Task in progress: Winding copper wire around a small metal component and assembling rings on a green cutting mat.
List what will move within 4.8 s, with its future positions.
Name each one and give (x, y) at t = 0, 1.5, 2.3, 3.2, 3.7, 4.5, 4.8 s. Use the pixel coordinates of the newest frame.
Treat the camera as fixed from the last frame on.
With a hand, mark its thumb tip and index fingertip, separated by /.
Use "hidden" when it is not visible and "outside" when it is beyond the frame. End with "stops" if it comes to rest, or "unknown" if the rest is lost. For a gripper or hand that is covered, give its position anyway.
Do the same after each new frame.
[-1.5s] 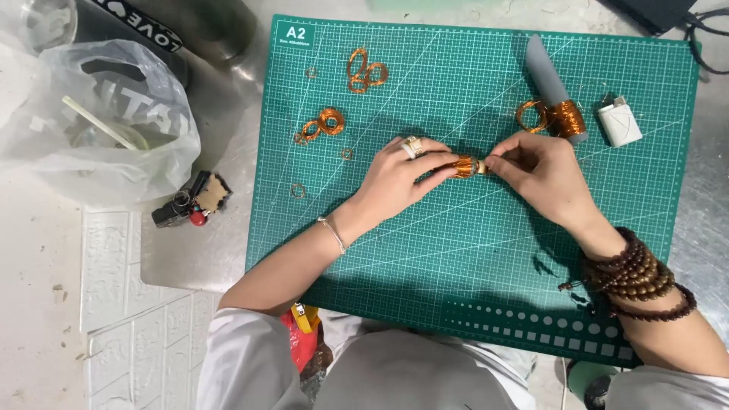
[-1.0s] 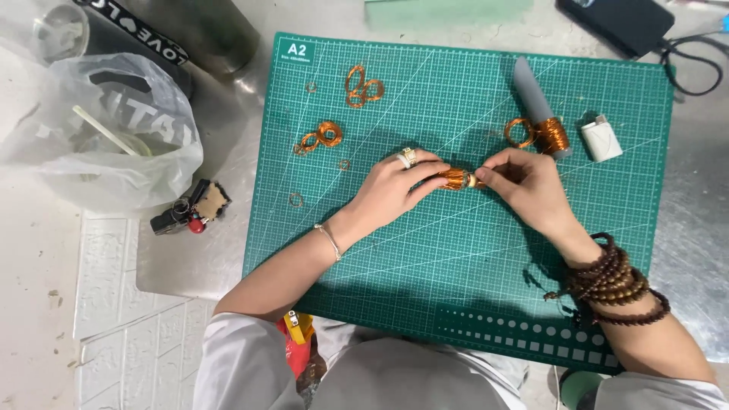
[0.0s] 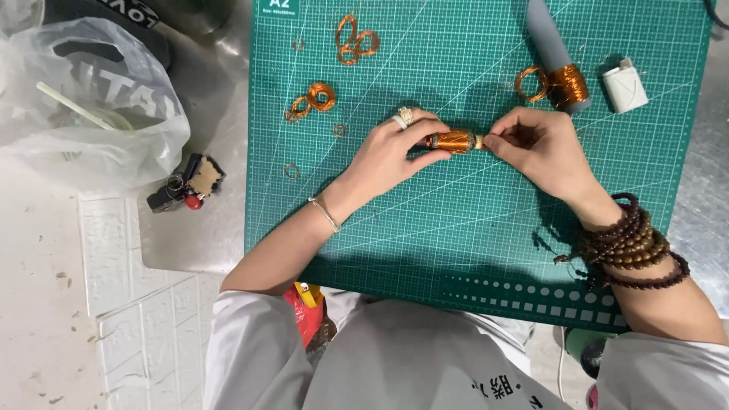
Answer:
copper-wound metal rotor: (454, 141) (456, 133) (454, 127) stops
left hand: (447, 157)/(444, 131) (442, 153)/(445, 119) (443, 140)/(442, 113) (438, 137)/(467, 124) stops
right hand: (487, 144)/(489, 142) (485, 145)/(490, 148) (480, 147)/(482, 145) (480, 142)/(483, 144) (481, 143)/(482, 145) (481, 142)/(484, 142) (502, 138)/(504, 138)

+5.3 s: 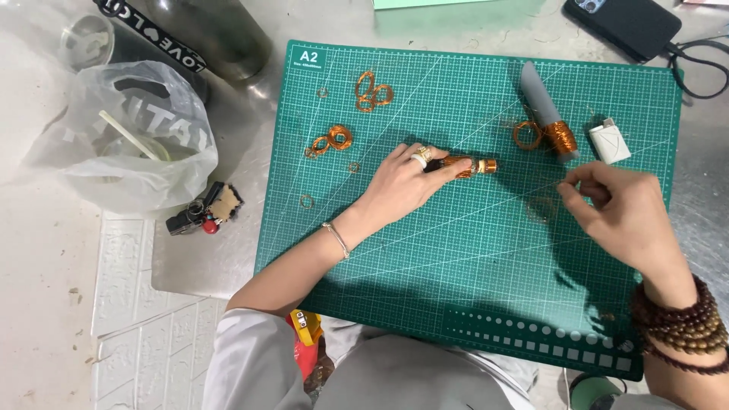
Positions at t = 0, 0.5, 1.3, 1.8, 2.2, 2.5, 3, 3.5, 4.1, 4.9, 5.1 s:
thin copper wire strand: (543, 205) (542, 208) (541, 209) (539, 209) (539, 212) (539, 213) (538, 216) (510, 196) (530, 205) hidden hidden
left hand: (440, 173)/(467, 160) (436, 173)/(465, 160) (436, 174)/(464, 161) (440, 176)/(464, 159) (448, 177)/(466, 162) (449, 181)/(465, 168) (448, 179)/(464, 167) (447, 175)/(467, 162) (444, 177)/(464, 162) (457, 192)/(464, 175) (454, 185)/(460, 177)
right hand: (563, 188)/(568, 191) (596, 202)/(599, 209) (584, 221)/(584, 225) (590, 214)/(581, 220) (574, 185)/(566, 203) (568, 188)/(562, 199) (515, 189)/(518, 186) (517, 195)/(505, 183) (527, 176)/(520, 180) (475, 174)/(471, 175) (460, 174)/(457, 177)

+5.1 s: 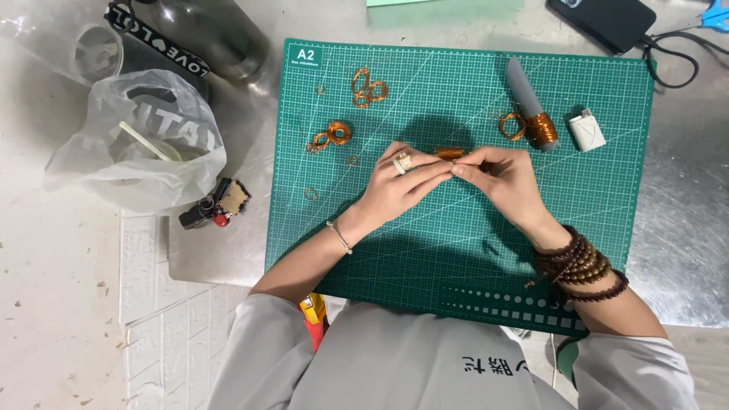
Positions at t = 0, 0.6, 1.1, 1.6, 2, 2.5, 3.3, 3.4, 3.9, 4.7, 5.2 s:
left hand: (447, 175)/(452, 168) (445, 172)/(451, 170) (442, 169)/(445, 169) (440, 170)/(444, 168) (440, 171)/(439, 166) (447, 174)/(448, 154) (434, 166)/(435, 164) (419, 153)/(422, 151) (439, 168)/(442, 169) (437, 167)/(441, 163) (439, 172)/(441, 172)

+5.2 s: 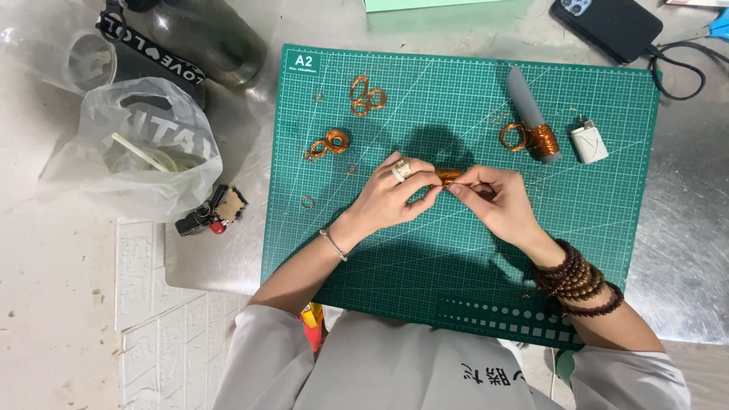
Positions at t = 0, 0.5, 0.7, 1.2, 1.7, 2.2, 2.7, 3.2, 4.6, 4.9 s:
left hand: (438, 186)/(440, 186) (427, 176)/(431, 174) (423, 174)/(427, 166) (442, 193)/(445, 172) (440, 196)/(441, 172) (440, 195)/(441, 170) (441, 190)/(439, 166) (439, 184)/(438, 165) stops
right hand: (453, 186)/(448, 189) (462, 182)/(456, 185) (473, 172)/(466, 177) (496, 149)/(493, 158) (498, 151)/(500, 165) (494, 153)/(494, 160) (491, 155)/(492, 164) (476, 174)/(475, 175) (471, 173)/(472, 173) (463, 176)/(471, 168)

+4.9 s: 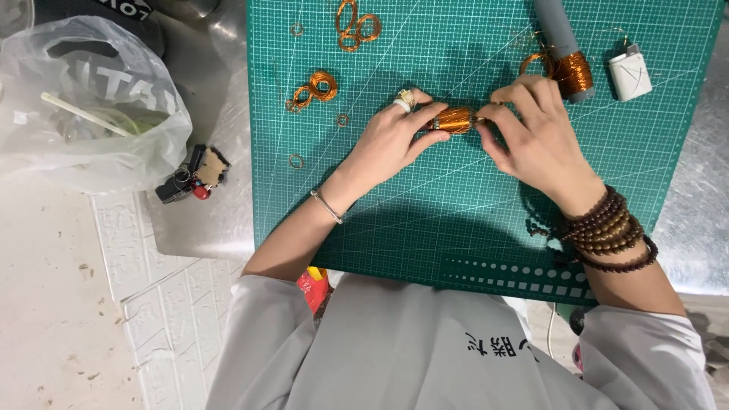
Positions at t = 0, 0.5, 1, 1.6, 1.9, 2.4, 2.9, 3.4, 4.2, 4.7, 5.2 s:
right hand: (476, 122)/(486, 112) (475, 117)/(484, 121) (473, 119)/(483, 121) (483, 116)/(489, 121) (484, 113)/(487, 97) (476, 131)/(481, 106) (477, 132)/(484, 129) (477, 138)/(483, 136) (479, 120)/(489, 123) (500, 123)/(509, 121) (492, 119)/(502, 122)

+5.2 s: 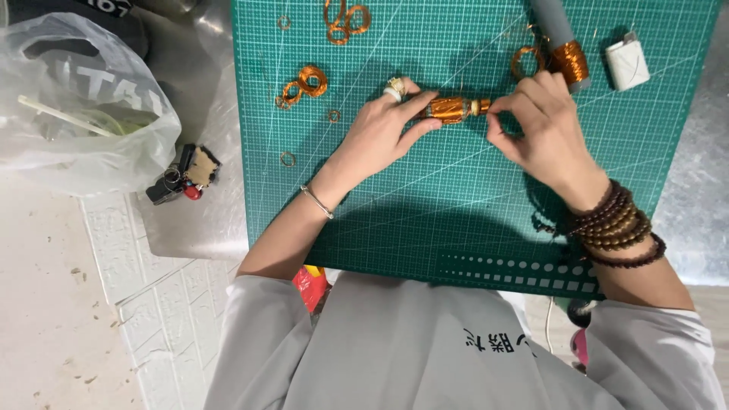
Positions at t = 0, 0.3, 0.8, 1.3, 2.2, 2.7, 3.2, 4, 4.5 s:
right hand: (487, 111)/(497, 114) (481, 117)/(485, 117) (478, 115)/(481, 117) (475, 114)/(479, 120) (479, 109)/(480, 110) (470, 110)/(472, 114) (481, 111)/(481, 115) stops

